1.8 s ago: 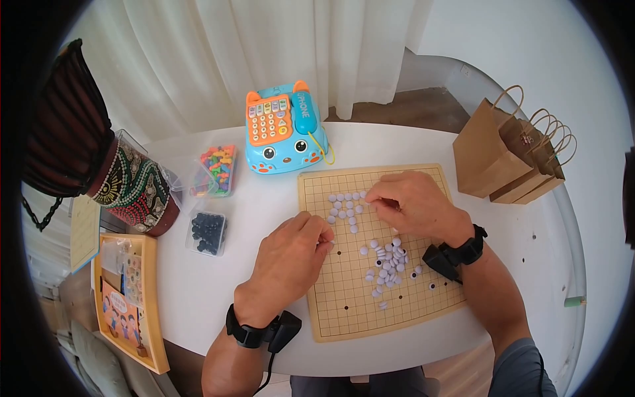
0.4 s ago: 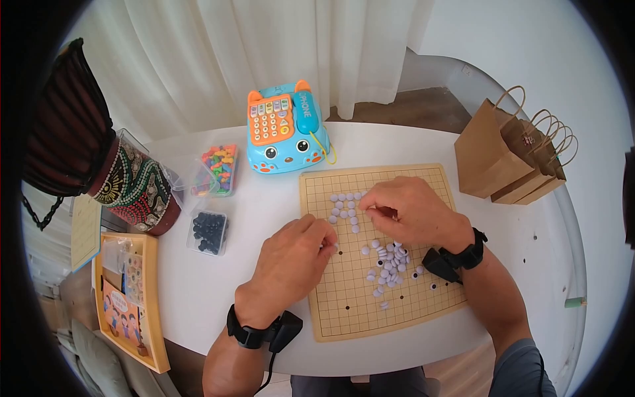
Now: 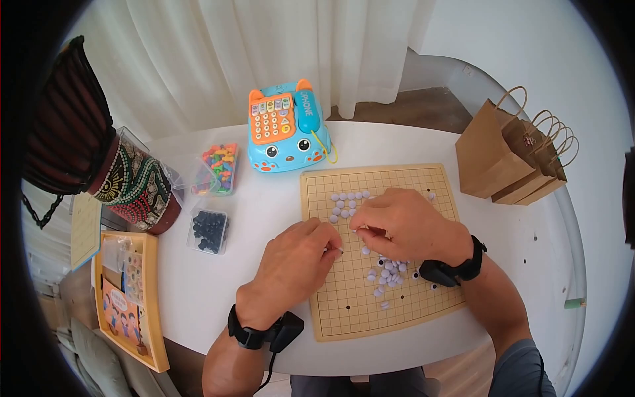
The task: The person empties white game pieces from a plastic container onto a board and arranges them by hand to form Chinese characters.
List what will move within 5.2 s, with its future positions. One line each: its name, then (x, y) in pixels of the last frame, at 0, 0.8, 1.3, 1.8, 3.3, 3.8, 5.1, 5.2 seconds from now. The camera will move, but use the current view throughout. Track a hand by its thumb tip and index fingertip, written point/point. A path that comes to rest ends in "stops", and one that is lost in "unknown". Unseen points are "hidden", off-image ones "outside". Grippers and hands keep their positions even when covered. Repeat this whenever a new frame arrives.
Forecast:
white game stone: (339, 249) (353, 236) (371, 210) (369, 209) (371, 199) hidden (371, 200) (371, 200)
left hand: (334, 252)/(330, 246) (343, 241)/(339, 233) (334, 233)/(330, 221) (334, 238)/(329, 228) unknown
right hand: (364, 232)/(360, 229) (359, 243)/(355, 236) (375, 213)/(378, 210) (374, 218)/(376, 216) (388, 203)/(379, 196) (384, 209)/(381, 207) (386, 203)/(386, 201) (379, 207)/(378, 203)

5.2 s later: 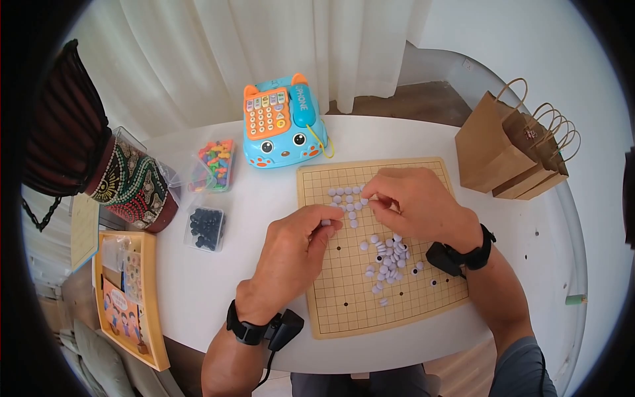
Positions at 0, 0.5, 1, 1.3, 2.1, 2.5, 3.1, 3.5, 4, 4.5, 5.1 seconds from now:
white game stone: (325, 222) (333, 229) (340, 236) (340, 236) (346, 226) (351, 224) (365, 200) (372, 186) stops
left hand: (327, 229)/(335, 213) (337, 235)/(337, 205) (333, 225)/(332, 206) (330, 235)/(332, 220) (342, 233)/(338, 221) (339, 230)/(338, 216) (313, 214)/(312, 203) (314, 217)/(313, 204) (317, 222)/(317, 203) (322, 228)/(321, 207) (323, 229)/(324, 209)
right hand: (377, 202)/(375, 198) (356, 232)/(350, 226) (378, 190)/(384, 187) (373, 200)/(377, 195) (355, 230)/(355, 223) (358, 226)/(355, 218) (384, 188)/(387, 187) (381, 188)/(380, 188) stops

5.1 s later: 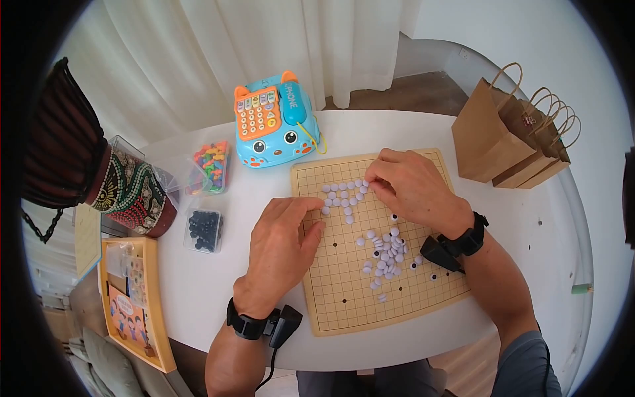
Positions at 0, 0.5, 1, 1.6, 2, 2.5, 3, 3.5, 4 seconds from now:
right hand: (375, 184)/(376, 184) (374, 184)/(377, 184) (375, 185)/(377, 184) (370, 195)/(368, 190) (366, 200)/(368, 195) (365, 202)/(364, 197) (362, 205)/(359, 201) stops

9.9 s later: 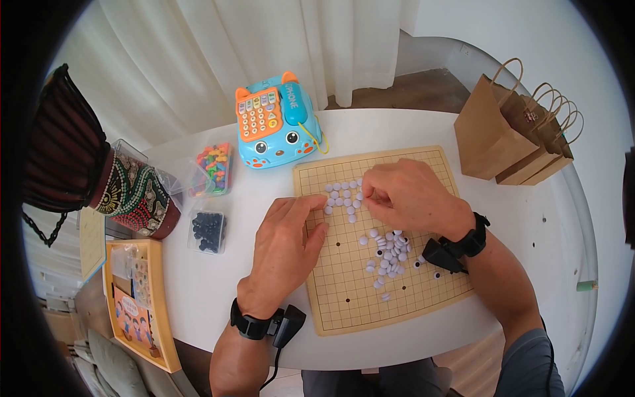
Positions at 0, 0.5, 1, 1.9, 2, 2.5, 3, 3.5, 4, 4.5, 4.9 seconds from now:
right hand: (370, 200)/(377, 197) (371, 199)/(377, 194) (377, 188)/(370, 179) (376, 190)/(370, 179) (374, 189)/(370, 178) (374, 192)/(367, 183) stops

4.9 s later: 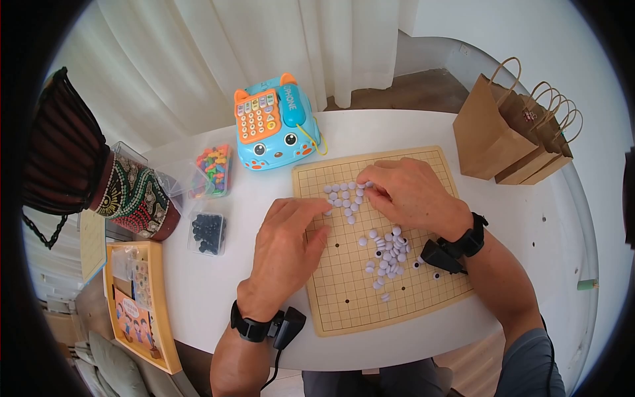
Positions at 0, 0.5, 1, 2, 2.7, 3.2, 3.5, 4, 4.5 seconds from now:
left hand: (323, 231)/(325, 206) (330, 243)/(336, 220) (332, 244)/(337, 223) unknown
right hand: (371, 192)/(367, 186) (363, 218)/(373, 212) (362, 214)/(375, 208) (368, 200)/(376, 196) (370, 199)/(378, 197) (370, 200)/(379, 197) (371, 199)/(380, 197) (371, 196)/(379, 194) (374, 232)/(386, 222)

